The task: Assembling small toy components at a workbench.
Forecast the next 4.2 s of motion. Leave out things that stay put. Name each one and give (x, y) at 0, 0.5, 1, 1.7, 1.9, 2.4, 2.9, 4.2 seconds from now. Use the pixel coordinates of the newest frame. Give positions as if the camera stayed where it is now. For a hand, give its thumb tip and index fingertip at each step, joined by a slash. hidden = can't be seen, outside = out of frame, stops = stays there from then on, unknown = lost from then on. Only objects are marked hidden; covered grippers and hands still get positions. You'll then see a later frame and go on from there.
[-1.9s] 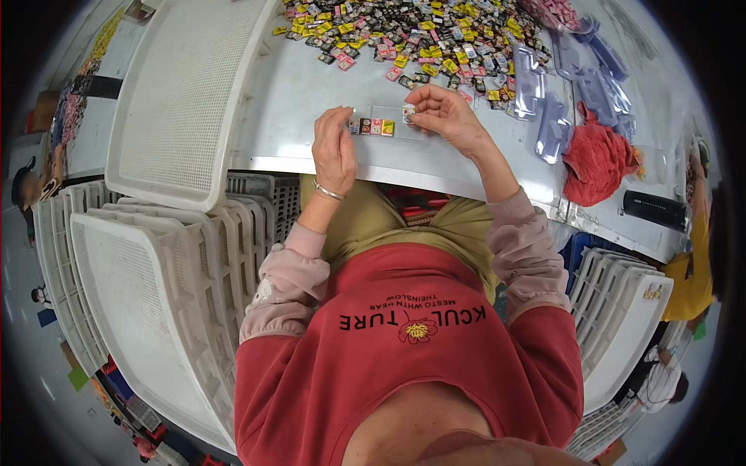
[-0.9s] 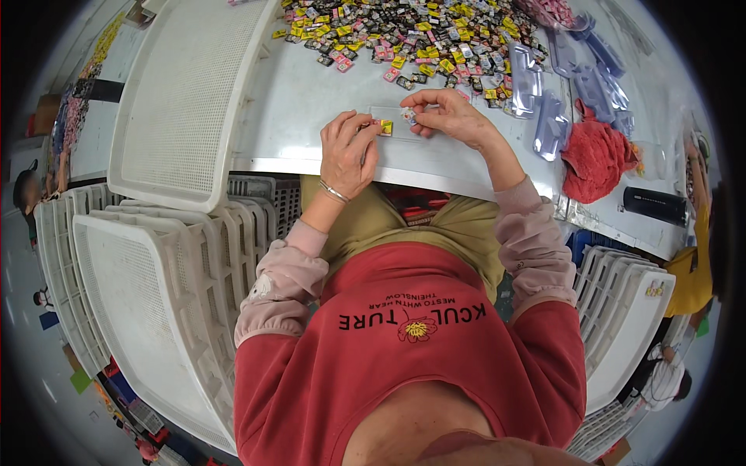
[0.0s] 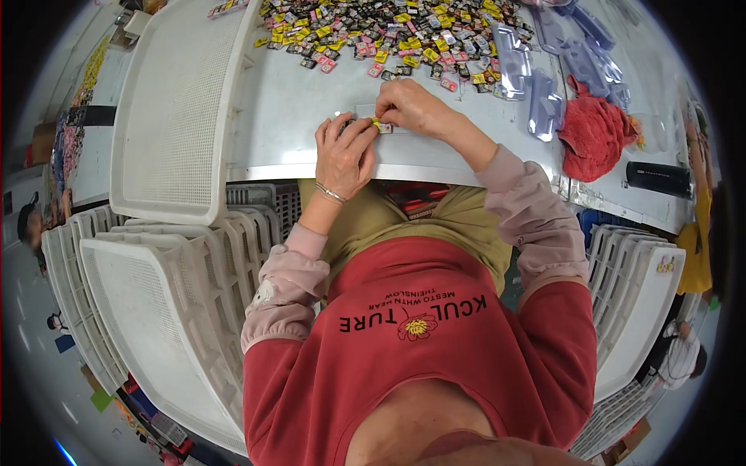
left hand: (369, 144)/(375, 129) (300, 130)/(300, 114) (365, 148)/(336, 100) (362, 146)/(346, 112) (360, 146)/(346, 115) (361, 137)/(346, 109) (371, 80)/(367, 70) (327, 133)/(333, 119)
right hand: (386, 117)/(385, 115) (437, 117)/(431, 107) (391, 137)/(386, 115) (382, 137)/(383, 123) (379, 140)/(382, 124) (440, 100)/(441, 87) (427, 74)/(425, 60) (390, 108)/(379, 96)

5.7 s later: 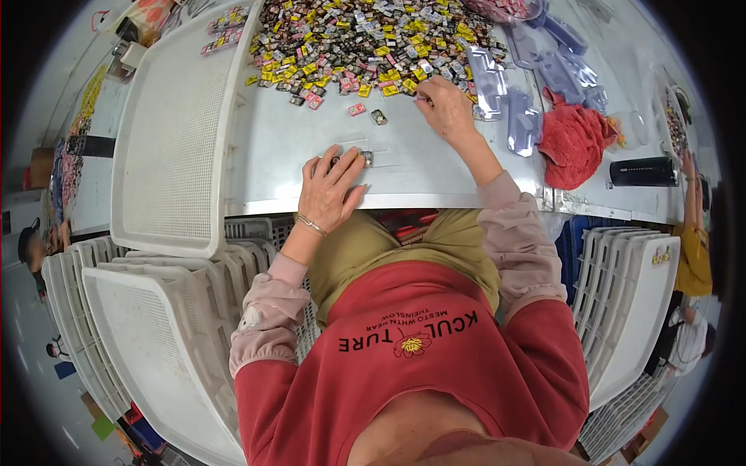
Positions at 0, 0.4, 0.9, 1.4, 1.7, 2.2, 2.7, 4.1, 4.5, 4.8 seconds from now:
black and red toy tile: hidden hidden hidden hidden hidden hidden hidden (399, 144) (378, 154) (376, 153)
black patterned toy tile: (379, 116) (392, 113) (402, 111) (408, 109) stops
left hand: (357, 186)/(360, 157) (341, 173)/(337, 150) (339, 173)/(340, 158) unknown
right hand: (415, 104)/(417, 93) (388, 119)/(384, 105) (402, 101)/(403, 101) (417, 58)/(412, 52) (423, 12)/(420, 4) (465, 22)/(463, 17) (432, 21)/(430, 14) (404, 153)/(396, 137) (383, 164)/(376, 145) (387, 168)/(375, 157)

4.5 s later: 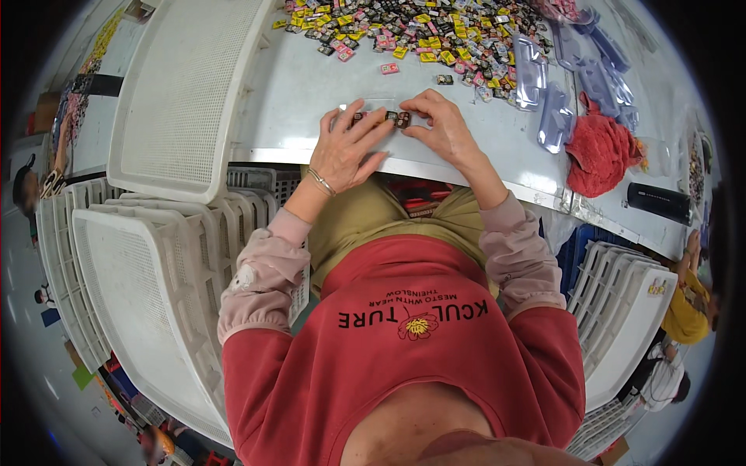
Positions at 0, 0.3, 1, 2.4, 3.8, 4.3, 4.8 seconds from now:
pink toy tile: (389, 69) (389, 69) (389, 69) (439, 103) hidden (406, 121) (406, 120)
black patterned toy tile: (444, 79) (444, 79) (455, 91) hidden (450, 87) stops
left hand: (379, 150)/(384, 120) (383, 157)/(393, 124) (351, 129)/(353, 106) (326, 123)/(324, 100) (378, 137)/(391, 120) stops
right hand: (407, 130)/(404, 109) (410, 135)/(400, 121) (452, 96)/(445, 79) (436, 107)/(431, 100) (397, 126)/(400, 117) (400, 129)/(404, 116) (404, 129)/(402, 111)

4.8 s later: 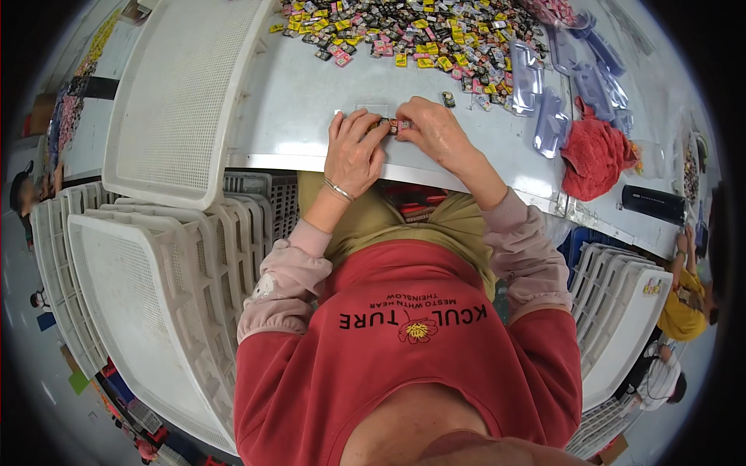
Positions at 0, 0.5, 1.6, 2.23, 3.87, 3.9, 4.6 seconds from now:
clear plastic blister tray: (372, 121) (370, 117) (383, 117) (383, 119) (387, 119) (388, 119) (384, 114)
yellow toy tile: (401, 61) (401, 61) (401, 61) (394, 70) (375, 108) stops
yellow toy tile: (425, 63) (425, 63) (424, 63) hidden (418, 82) stops
left hand: (376, 142)/(388, 125) (377, 144)/(387, 124) (401, 142)/(406, 113) (346, 136)/(342, 118) (364, 139)/(357, 111) stops
right hand: (401, 134)/(399, 117) (398, 130)/(399, 118) (424, 69)/(428, 63) (390, 75)/(389, 63) (392, 106)/(384, 104) (392, 106)/(383, 105) (375, 99)/(374, 91)

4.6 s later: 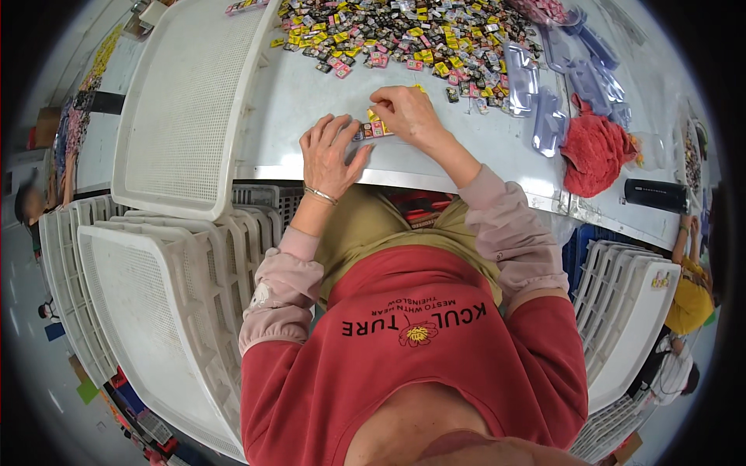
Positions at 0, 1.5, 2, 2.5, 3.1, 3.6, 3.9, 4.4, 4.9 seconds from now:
black patterned toy tile: (452, 94) (452, 94) (449, 93) (454, 96) (408, 114) (390, 113) stops
left hand: (367, 148)/(357, 125) (386, 149)/(370, 106) (382, 149)/(363, 102) (368, 130)/(356, 103) (386, 103)/(397, 105) (381, 144)/(376, 114) (383, 146)/(378, 118) (390, 151)/(390, 114) (390, 151)/(378, 107)
right hand: (377, 109)/(376, 102) (385, 113)/(385, 109) (447, 101)/(449, 82) (448, 101)/(447, 88) (408, 125)/(410, 106) (392, 116)/(392, 105) (392, 118)/(393, 115) (425, 108)/(412, 100) (459, 79)/(450, 67)

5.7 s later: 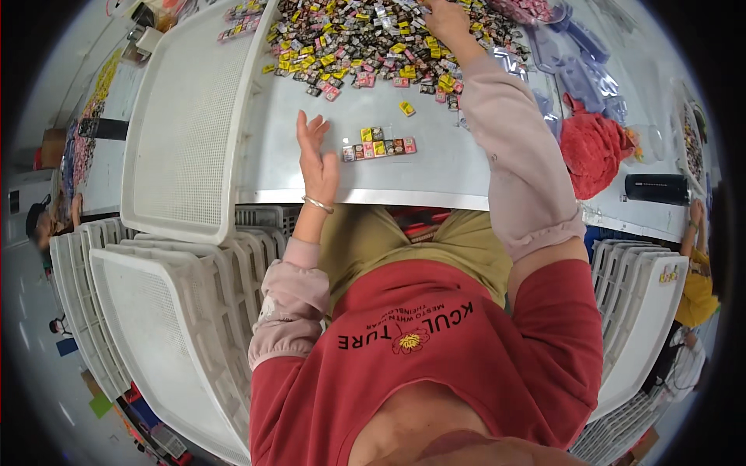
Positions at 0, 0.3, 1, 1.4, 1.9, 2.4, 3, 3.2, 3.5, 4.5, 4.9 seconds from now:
clear plastic blister tray: (379, 144) (379, 144) (380, 146) (379, 146) (379, 146) (379, 146) (379, 146) (377, 146) (376, 146) (345, 94) (227, 35)
black toy tile with pale figure: (389, 147) (389, 147) (389, 147) (389, 147) (389, 147) (389, 147) (389, 147) (389, 147) (389, 147) (347, 98) (233, 34)
black and red toy tile: (399, 146) (399, 146) (399, 146) (399, 146) (399, 146) (399, 146) (399, 146) (399, 146) (399, 146) (359, 96) (241, 31)
pink toy tile: (409, 146) (409, 146) (409, 146) (409, 146) (409, 146) (409, 146) (409, 146) (409, 146) (409, 146) (371, 95) (248, 27)
black patterned toy tile: (378, 134) (378, 134) (378, 134) (378, 134) (378, 134) (378, 134) (378, 134) (378, 134) (378, 134) (334, 81) (224, 27)
yellow toy tile: (366, 135) (366, 135) (366, 135) (366, 135) (366, 135) (366, 135) (366, 135) (366, 135) (366, 135) (320, 83) (215, 30)
white and blue toy tile: hidden hidden (389, 133) (385, 129) (385, 132) (386, 136) (386, 136) (386, 136) (386, 136) (345, 80) (231, 24)
left hand: (331, 151)/(303, 111) (320, 154)/(315, 116) (381, 167)/(384, 141) (378, 165)/(382, 142) (377, 165)/(383, 143) (331, 149)/(333, 116) (318, 133)/(316, 115) (368, 155)/(350, 116) (380, 168)/(365, 118) (301, 98)/(292, 88) (218, 38)/(219, 40)
right hand: (428, 15)/(428, 8) (431, 13)/(432, 7) (415, 132)/(406, 116) (399, 132)/(391, 116) (398, 127)/(387, 120) (395, 128)/(387, 123) (436, 120)/(420, 111) (429, 127)/(412, 117) (409, 127)/(391, 119) (375, 77)/(378, 83) (315, 74)/(309, 80)

